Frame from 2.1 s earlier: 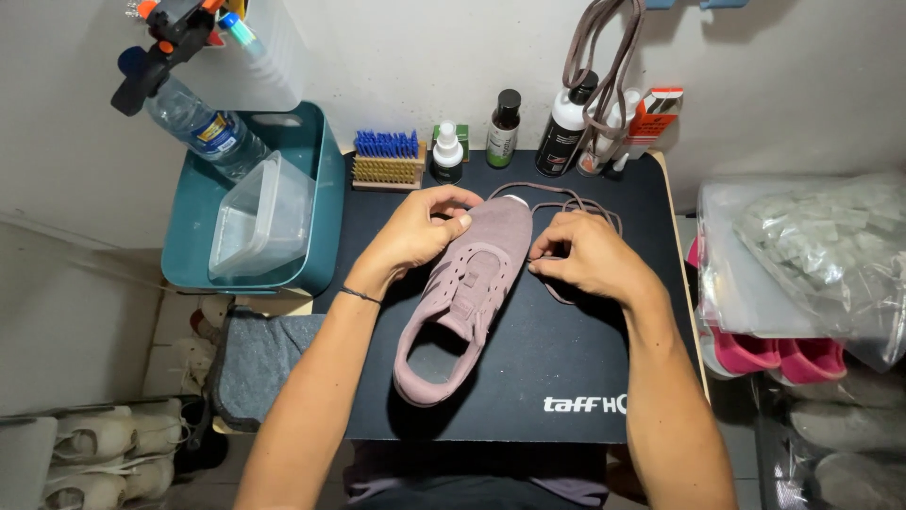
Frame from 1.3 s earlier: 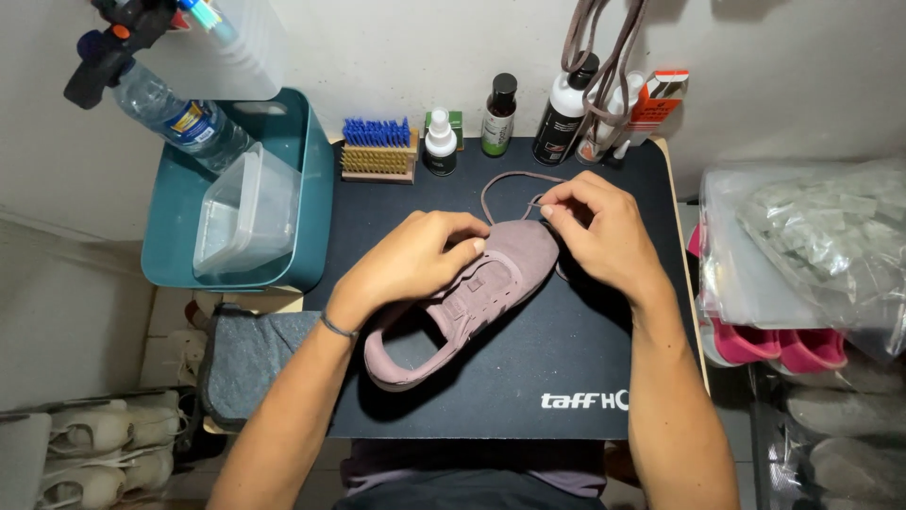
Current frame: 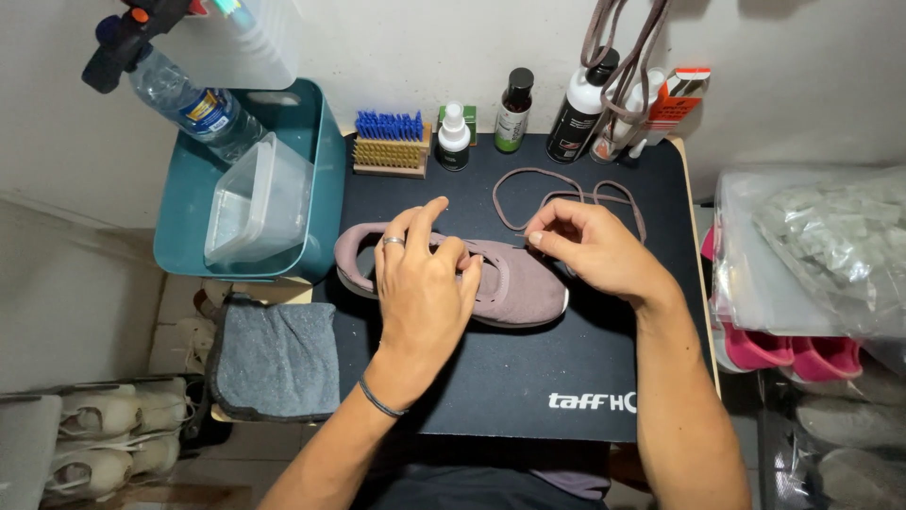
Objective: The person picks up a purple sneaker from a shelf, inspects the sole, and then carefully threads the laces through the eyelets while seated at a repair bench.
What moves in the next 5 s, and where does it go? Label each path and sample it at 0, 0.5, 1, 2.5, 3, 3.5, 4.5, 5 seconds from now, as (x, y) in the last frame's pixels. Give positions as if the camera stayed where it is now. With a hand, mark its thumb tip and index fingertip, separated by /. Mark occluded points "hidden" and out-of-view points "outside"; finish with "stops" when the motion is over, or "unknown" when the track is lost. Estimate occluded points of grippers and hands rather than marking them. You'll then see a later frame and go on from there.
purple sneaker: (467, 279) (459, 276) (460, 274) (466, 278) (471, 284) (504, 287) stops
left hand: (471, 262)/(455, 274) (488, 272)/(482, 272) (483, 269)/(484, 273) (454, 267)/(453, 270) (430, 269)/(430, 279) (402, 279)/(397, 281) (383, 243)/(390, 248) (417, 268)/(410, 230)
right hand: (534, 240)/(526, 237) (523, 253)/(519, 251) (512, 258)/(521, 258) (492, 285)/(507, 251) (531, 274)/(538, 248) (568, 264)/(554, 237) (568, 263)/(561, 243) (566, 246)/(563, 244)

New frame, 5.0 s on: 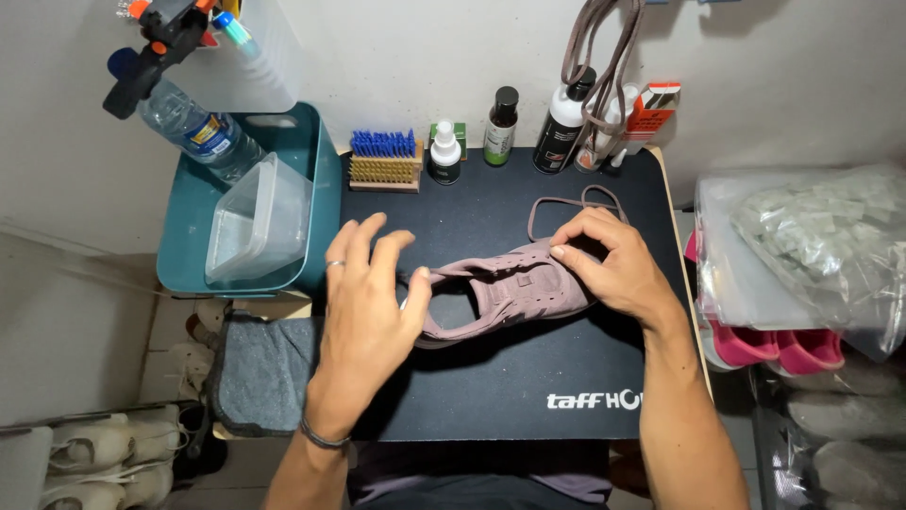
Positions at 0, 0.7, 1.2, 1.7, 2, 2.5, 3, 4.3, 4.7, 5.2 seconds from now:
purple sneaker: (501, 293) (502, 295) (491, 290) (492, 284) (494, 280) (500, 281) (501, 280) (492, 281) (487, 287) (482, 285)
purple shoelace: (559, 201) (570, 210) (542, 243) (539, 246) (543, 253) (552, 267) (547, 269) (541, 260) (515, 246) (486, 248)
left hand: (416, 275)/(408, 239) (399, 257)/(400, 263) (350, 274)/(359, 281) (393, 278)/(385, 252) (437, 292)/(438, 283) (435, 287)/(430, 287) (405, 275)/(408, 289) (414, 286)/(408, 295) (401, 270)/(396, 292) (374, 277)/(387, 298)
right hand: (555, 249)/(553, 247) (560, 235)/(559, 231) (548, 243)/(549, 233) (550, 259)/(552, 254) (558, 263)/(553, 262) (568, 281)/(563, 273) (562, 287)/(561, 283) (547, 285)/(556, 276) (545, 255)/(545, 228) (518, 236)/(514, 235)

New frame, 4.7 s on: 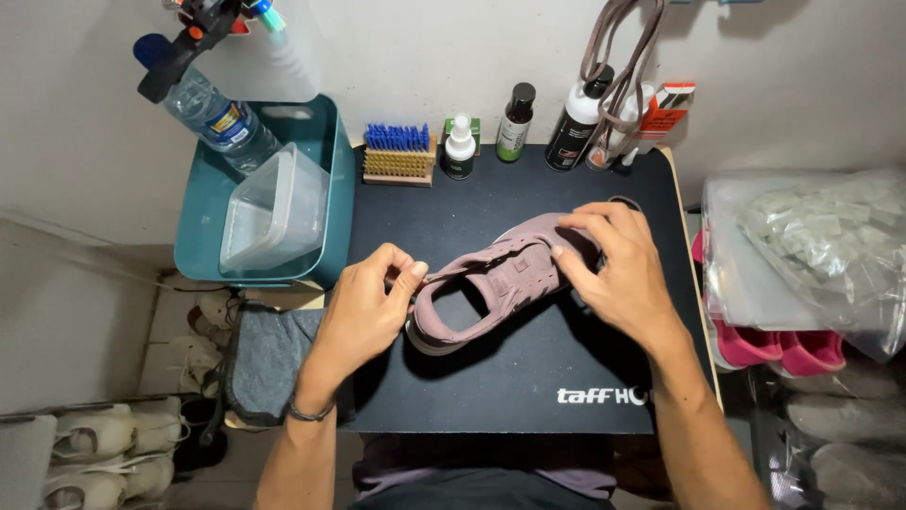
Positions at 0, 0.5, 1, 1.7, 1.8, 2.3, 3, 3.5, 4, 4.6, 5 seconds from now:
purple sneaker: (503, 282) (497, 280) (518, 271) (517, 285) (510, 288) stops
purple shoelace: (532, 241) (504, 243) (509, 247) (509, 265) (505, 264) (528, 228) (552, 244) (582, 210) (594, 228) (557, 243) (549, 229)
left hand: (420, 263)/(414, 284) (394, 269)/(405, 290) (405, 306)/(394, 337) (421, 282)/(425, 285) (463, 271)/(461, 267) (484, 260)/(470, 273) (522, 239)/(517, 239) (511, 227)/(510, 225) (535, 238)/(536, 233) (532, 233)/(535, 229) (541, 230)/(549, 222)
right hand: (560, 251)/(562, 224) (533, 232)/(529, 231) (561, 218)/(556, 217) (542, 224)/(539, 224) (532, 226)/(529, 227) (555, 234)/(550, 221) (573, 246)/(574, 240) (620, 223)/(618, 213) (656, 224)/(657, 221) (582, 229)/(562, 232) (553, 229)/(548, 237)

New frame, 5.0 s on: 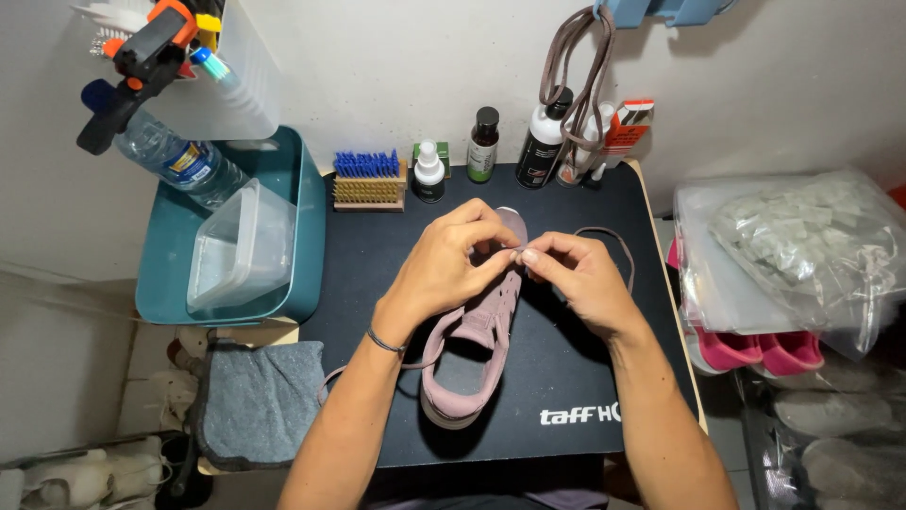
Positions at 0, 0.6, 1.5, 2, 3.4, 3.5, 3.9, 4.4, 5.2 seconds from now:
purple shoelace: (518, 254) (517, 236) (515, 209) (516, 219) (522, 206) (522, 214) (511, 220) (505, 208) (516, 183)
left hand: (509, 256)/(517, 248) (504, 243)/(518, 226) (488, 220)/(489, 183) (489, 219)/(488, 184) (478, 222)/(490, 201) (496, 225)/(502, 179) (469, 211)/(481, 207) (444, 210)/(453, 203) (487, 241)/(481, 236)
right hand: (522, 253)/(519, 261) (523, 237)/(517, 259) (545, 225)/(539, 254) (549, 229)/(544, 260) (572, 226)/(566, 253) (558, 232)/(551, 260) (554, 235)/(551, 265) (576, 234)/(557, 242) (532, 243)/(529, 242)

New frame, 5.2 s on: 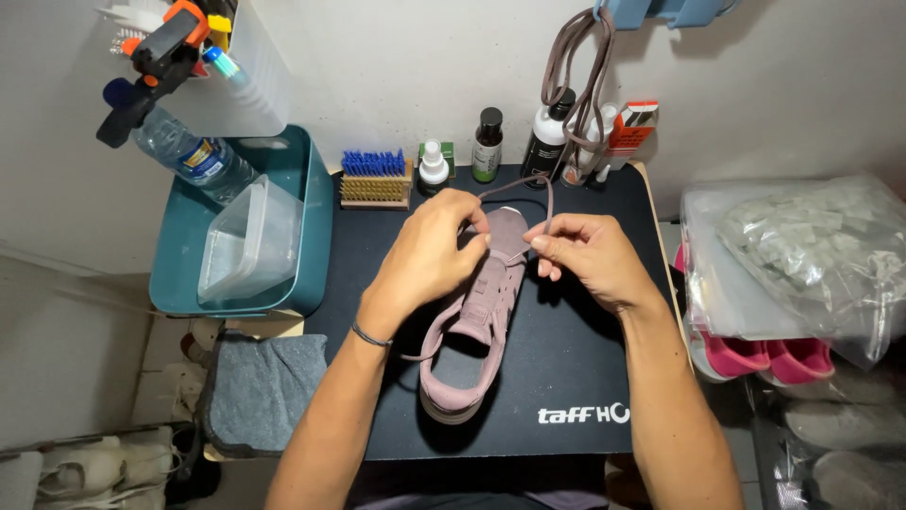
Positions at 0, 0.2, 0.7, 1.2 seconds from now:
left hand: (485, 239)/(480, 234) (490, 278)/(487, 274) (501, 275)/(497, 273) (501, 277)/(507, 268)
right hand: (531, 242)/(528, 241) (530, 250)/(526, 242) (521, 260)/(521, 250) (525, 257)/(524, 252)

